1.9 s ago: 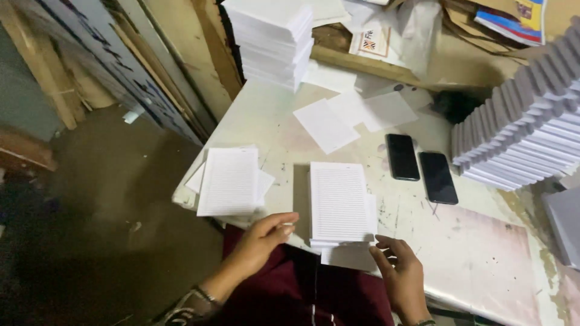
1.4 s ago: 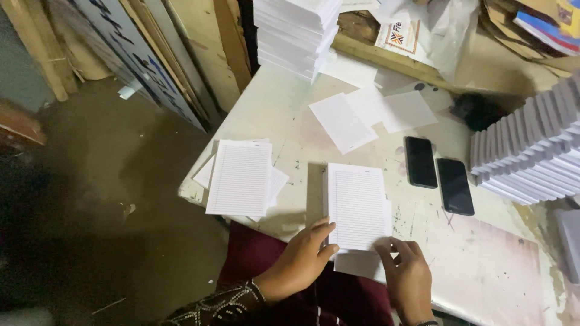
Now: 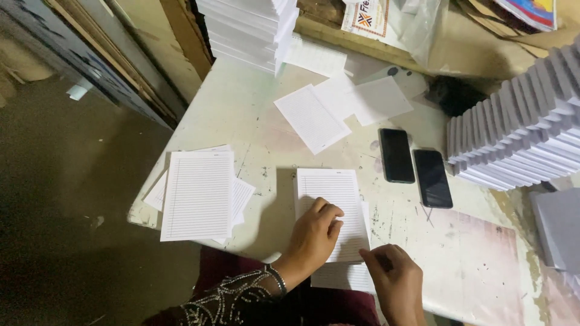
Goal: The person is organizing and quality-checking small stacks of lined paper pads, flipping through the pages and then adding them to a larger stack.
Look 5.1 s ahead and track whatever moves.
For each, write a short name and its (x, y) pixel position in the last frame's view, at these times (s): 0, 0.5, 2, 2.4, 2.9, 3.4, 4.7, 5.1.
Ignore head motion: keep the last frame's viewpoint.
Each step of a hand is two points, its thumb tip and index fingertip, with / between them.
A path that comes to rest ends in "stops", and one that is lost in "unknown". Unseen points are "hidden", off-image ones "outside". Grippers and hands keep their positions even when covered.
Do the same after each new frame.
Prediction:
left hand: (338, 221)/(341, 216) (330, 212)/(335, 210) (349, 234)/(328, 202) (346, 232)/(327, 198) (343, 231)/(306, 173) (342, 227)/(327, 207) (337, 224)/(302, 176) (339, 224)/(326, 201)
right hand: (364, 253)/(370, 265) (360, 256)/(370, 265) (350, 268)/(352, 271) (350, 268)/(354, 269) stops

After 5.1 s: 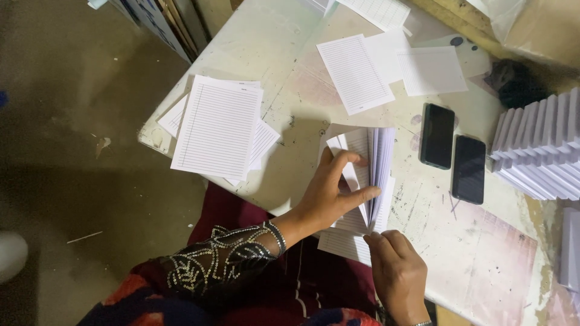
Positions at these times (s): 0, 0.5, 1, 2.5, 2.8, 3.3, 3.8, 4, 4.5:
left hand: (374, 192)/(363, 164) (376, 194)/(360, 165) (371, 190)/(363, 168) (375, 191)/(357, 167) (362, 184)/(363, 155) (379, 196)/(360, 174) (376, 193)/(359, 172) stops

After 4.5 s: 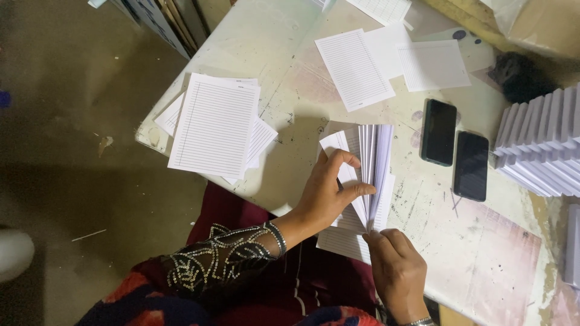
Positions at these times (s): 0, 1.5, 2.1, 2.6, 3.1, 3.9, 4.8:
left hand: (372, 189)/(355, 167) (369, 184)/(356, 152) (352, 180)/(369, 152) (371, 181)/(362, 164) (374, 188)/(360, 164) (356, 180)/(365, 148) (372, 186)/(361, 151)
right hand: (368, 237)/(370, 235) (367, 236)/(370, 233) (366, 241)/(382, 239) (357, 244)/(365, 234) (367, 238)/(364, 234) stops

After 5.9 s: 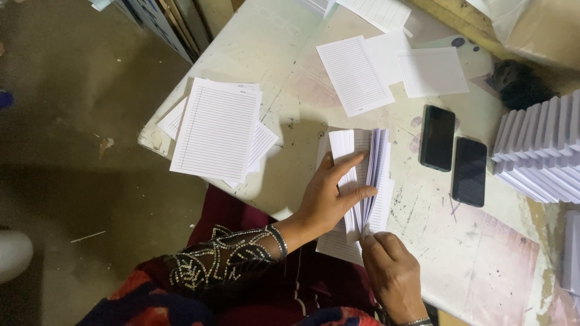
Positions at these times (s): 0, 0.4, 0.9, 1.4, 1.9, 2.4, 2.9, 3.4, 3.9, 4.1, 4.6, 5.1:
left hand: (373, 192)/(363, 154) (371, 190)/(364, 154) (363, 182)/(366, 152) (372, 190)/(364, 155) (355, 186)/(360, 138) (354, 182)/(363, 155) (374, 194)/(360, 161) (371, 192)/(357, 161) (353, 183)/(362, 151) (372, 191)/(363, 154) (373, 193)/(363, 154) (361, 184)/(355, 137)
right hand: (366, 243)/(363, 235) (366, 243)/(364, 235) (367, 241)/(365, 234) (364, 243)/(365, 234) (365, 244)/(368, 234) (369, 238)/(369, 245) (371, 244)/(361, 239) (364, 241)/(363, 236) stops

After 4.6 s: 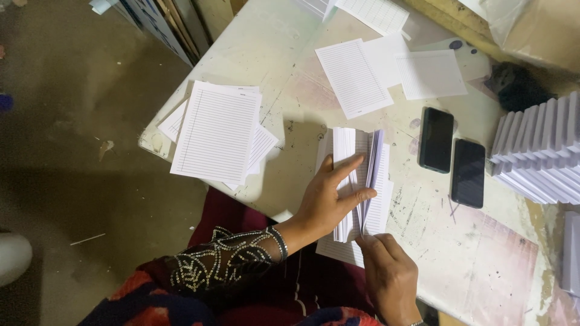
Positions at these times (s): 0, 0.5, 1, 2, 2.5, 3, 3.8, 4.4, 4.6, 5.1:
left hand: (372, 194)/(362, 156) (360, 186)/(354, 139) (371, 193)/(362, 154) (367, 188)/(361, 150) (366, 187)/(364, 156) (367, 188)/(362, 156) (360, 188)/(360, 152) (374, 194)/(367, 160) (373, 196)/(367, 161) (371, 191)/(367, 160)
right hand: (363, 242)/(359, 238) (359, 242)/(359, 235) (360, 242)/(360, 236) (361, 241)/(359, 236) (360, 241)/(359, 237) (360, 241)/(359, 235) (380, 237)/(385, 244) (367, 240)/(369, 239) stops

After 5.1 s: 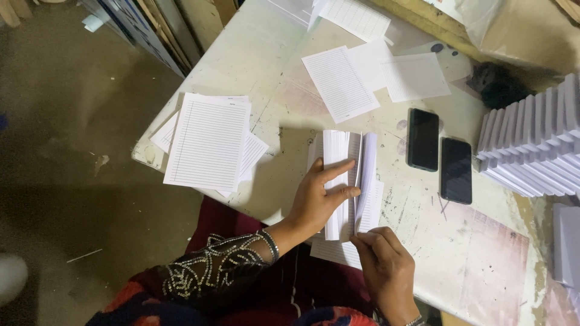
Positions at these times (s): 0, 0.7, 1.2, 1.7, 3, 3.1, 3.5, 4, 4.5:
left hand: (358, 191)/(353, 161) (341, 191)/(356, 155) (361, 195)/(349, 160) (361, 196)/(348, 159) (358, 194)/(348, 156) (358, 193)/(348, 156) (357, 192)/(348, 155) (346, 187)/(344, 153) (356, 190)/(351, 157)
right hand: (354, 239)/(358, 238) (370, 233)/(377, 242) (353, 239)/(355, 237) (352, 239)/(355, 236) (353, 239)/(351, 238) (354, 240)/(352, 238) (353, 240)/(353, 237) (358, 237)/(363, 237) (357, 237)/(357, 238)

